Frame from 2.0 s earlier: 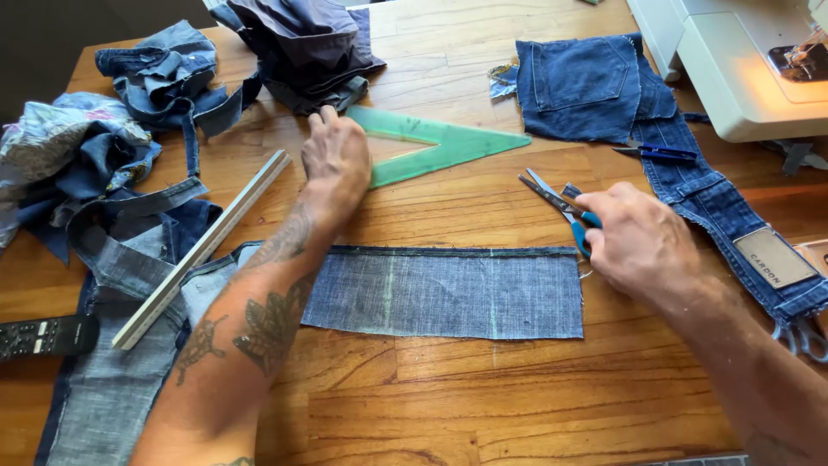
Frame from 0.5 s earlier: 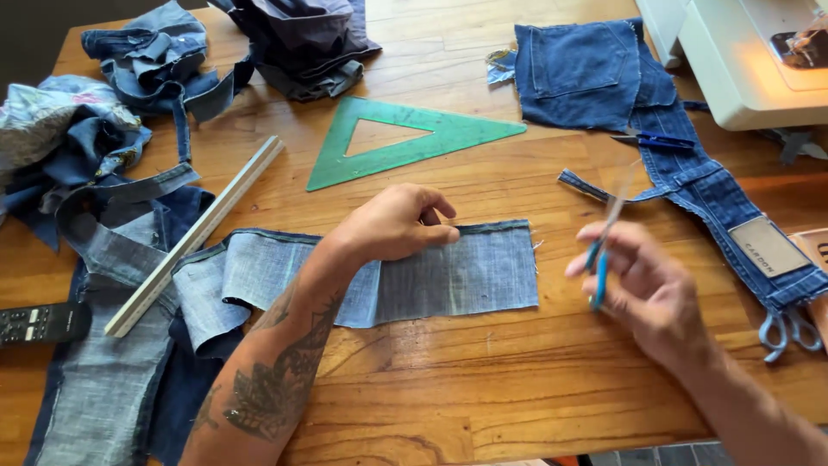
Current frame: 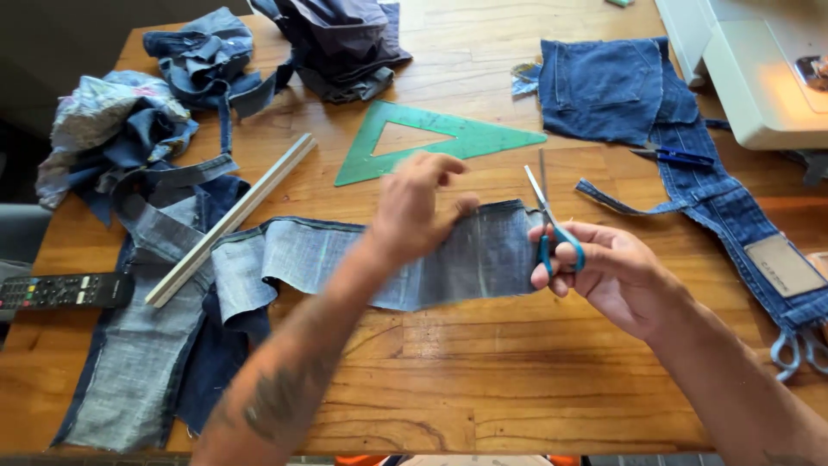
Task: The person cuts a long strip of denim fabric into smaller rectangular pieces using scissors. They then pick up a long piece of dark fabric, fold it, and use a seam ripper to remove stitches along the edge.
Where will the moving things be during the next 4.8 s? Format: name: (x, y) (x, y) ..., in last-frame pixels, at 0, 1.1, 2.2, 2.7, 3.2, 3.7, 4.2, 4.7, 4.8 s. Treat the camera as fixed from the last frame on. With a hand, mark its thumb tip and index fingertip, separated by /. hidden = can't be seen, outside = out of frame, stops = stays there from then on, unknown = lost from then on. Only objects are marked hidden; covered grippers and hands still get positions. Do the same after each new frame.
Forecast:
teal-handled scissors: (551, 225) (608, 237) (558, 419) (549, 378) (551, 375) (553, 367) (557, 354) (563, 344) (565, 341)
long chalk-marked denim strip: (378, 265) (402, 282) (419, 290) (416, 292) (417, 288) (419, 290) (420, 292) (419, 295) (415, 298)
left hand: (476, 200)/(464, 173) (515, 282)/(542, 298) (547, 317)/(553, 342) (544, 318)/(559, 352) (545, 316)/(532, 355) (543, 322)/(520, 380) (546, 326)/(582, 352) (543, 340)/(542, 387) (538, 345)/(520, 380)
right hand: (565, 251)/(533, 238) (633, 277)/(587, 250) (569, 460)/(540, 426) (551, 425)/(530, 390) (549, 415)/(529, 385) (553, 404)/(527, 377) (559, 390)/(530, 366) (572, 379)/(542, 356) (577, 378)/(540, 358)

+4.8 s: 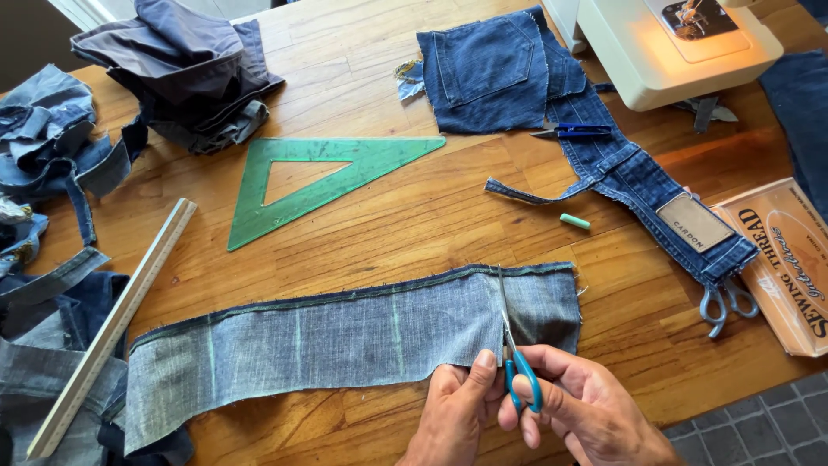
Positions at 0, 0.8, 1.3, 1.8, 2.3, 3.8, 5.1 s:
teal-handled scissors: (514, 349) (513, 326) (515, 302) (506, 292) (569, 229) (468, 393) (438, 350)
long chalk-marked denim strip: (357, 338) (358, 344) (357, 343) (325, 347) (331, 341) (338, 312) (332, 314)
light denim rectangle: hidden hidden hidden (544, 285) (582, 235) (588, 251) (588, 251)
left hand: (491, 355)/(481, 396) (487, 367)/(510, 365) (493, 368)/(526, 373) (487, 363)/(523, 354) (459, 407)/(465, 419) (395, 317)/(413, 338) (407, 313)/(409, 357)
right hand: (530, 391)/(495, 369) (526, 367)/(499, 342) (527, 339)/(498, 326) (510, 328)/(492, 304) (566, 251)/(556, 232) (488, 437)/(460, 406) (447, 382)/(418, 371)

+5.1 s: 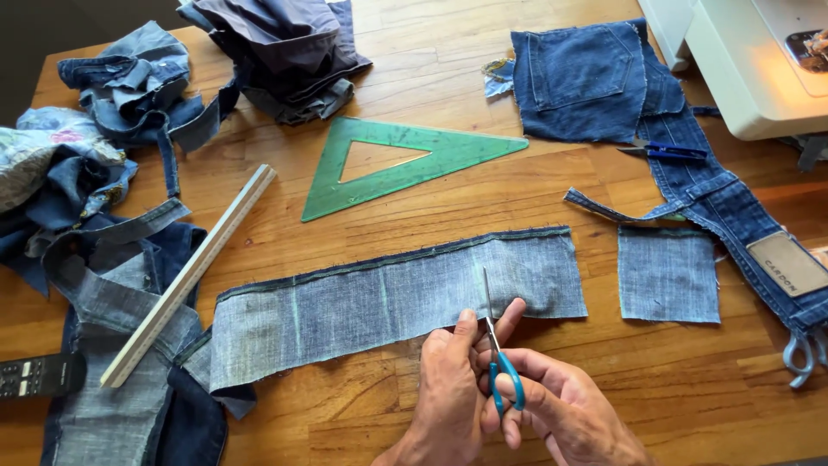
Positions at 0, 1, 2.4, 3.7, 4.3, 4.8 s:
teal-handled scissors: (497, 352) (512, 351) (520, 316) (561, 250) (489, 323) (493, 365)
long chalk-marked denim strip: (401, 299) (402, 316) (396, 325) (362, 332) (364, 327) (359, 312)
light denim rectangle: hidden hidden hidden (549, 288) (612, 261) (612, 261)
left hand: (471, 310)/(470, 354) (487, 334)/(534, 361) (490, 359)/(479, 388) (515, 388)/(540, 391) (418, 352)/(411, 332) (410, 340)/(382, 365)
right hand: (508, 385)/(471, 369) (521, 382)/(493, 367) (527, 348)/(498, 329) (566, 278)/(543, 253) (500, 366)/(473, 333) (513, 405)/(478, 375)

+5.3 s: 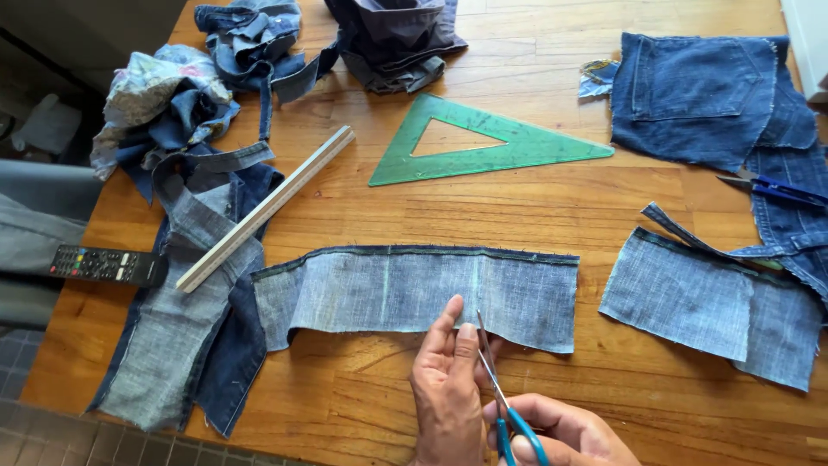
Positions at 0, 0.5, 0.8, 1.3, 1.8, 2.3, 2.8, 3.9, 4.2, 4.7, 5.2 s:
teal-handled scissors: (502, 401) (534, 417) (512, 390) (487, 371) (486, 368) (489, 357) (492, 361) (505, 370) (523, 376) (521, 358) (527, 365)
long chalk-marked denim strip: (414, 290) (414, 283) (418, 289) (415, 289) (415, 291) (418, 295) (417, 294) (401, 312) (418, 317) stops
left hand: (469, 326)/(457, 296) (505, 319)/(476, 288) (508, 339)/(469, 287) (469, 349)/(470, 308) (472, 350)/(474, 312) (473, 354)/(477, 313) (473, 356)/(478, 315) (464, 291)/(488, 237) (471, 297)/(533, 260) (494, 306)/(516, 281) (480, 308)/(520, 274)
right hand: (518, 441)/(486, 413) (536, 459)/(509, 426) (531, 427)/(492, 406) (486, 402)/(472, 375) (482, 404)/(471, 369) (485, 389)/(472, 360) (486, 391)/(477, 359) (507, 411)/(490, 369) (527, 429)/(509, 377) (522, 414)/(510, 366) (524, 415)/(515, 360)

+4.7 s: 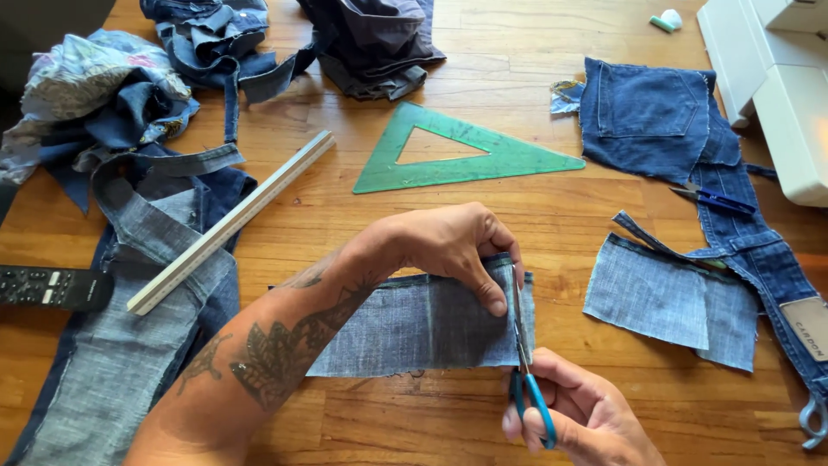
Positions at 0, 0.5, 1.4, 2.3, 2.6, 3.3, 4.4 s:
teal-handled scissors: (524, 365) (527, 371) (536, 368) (549, 334) (573, 320) (605, 325) (581, 332)
long chalk-marked denim strip: (420, 325) (419, 327) (424, 343) (438, 354) (460, 351) (469, 337) (497, 325)
dark denim rectangle: hidden hidden hidden (568, 309) (600, 307) (607, 250) (604, 252)
left hand: (502, 315)/(517, 290) (489, 318)/(521, 283) (491, 338)/(541, 291) (520, 345)/(572, 298) (545, 347)/(603, 300) (467, 316)/(442, 270) (461, 350)/(455, 352)
right hand: (533, 421)/(511, 374) (530, 422)/(512, 368) (540, 409)/(512, 368) (551, 378)/(544, 338) (570, 363)/(559, 316) (597, 338)/(613, 301) (566, 366)/(575, 323)

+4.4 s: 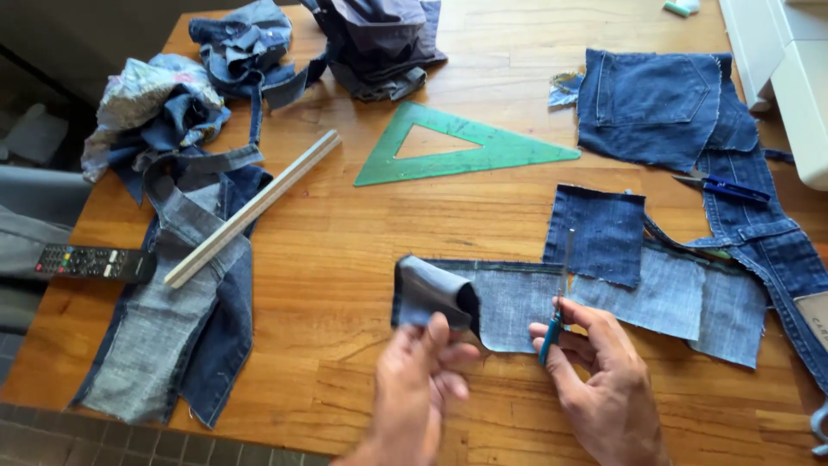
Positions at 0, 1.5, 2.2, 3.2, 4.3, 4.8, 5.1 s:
teal-handled scissors: (559, 311) hidden hidden (503, 386) (509, 359) (513, 343) (515, 325)
long chalk-marked denim strip: (483, 306) (451, 303) (458, 307) (455, 314) (459, 323) stops
left hand: (441, 324)/(440, 328) (471, 317)/(484, 346) (486, 332)/(490, 361) (486, 340)/(477, 377) (486, 357)/(513, 389) (490, 369)/(499, 399) (494, 377)/(508, 390)

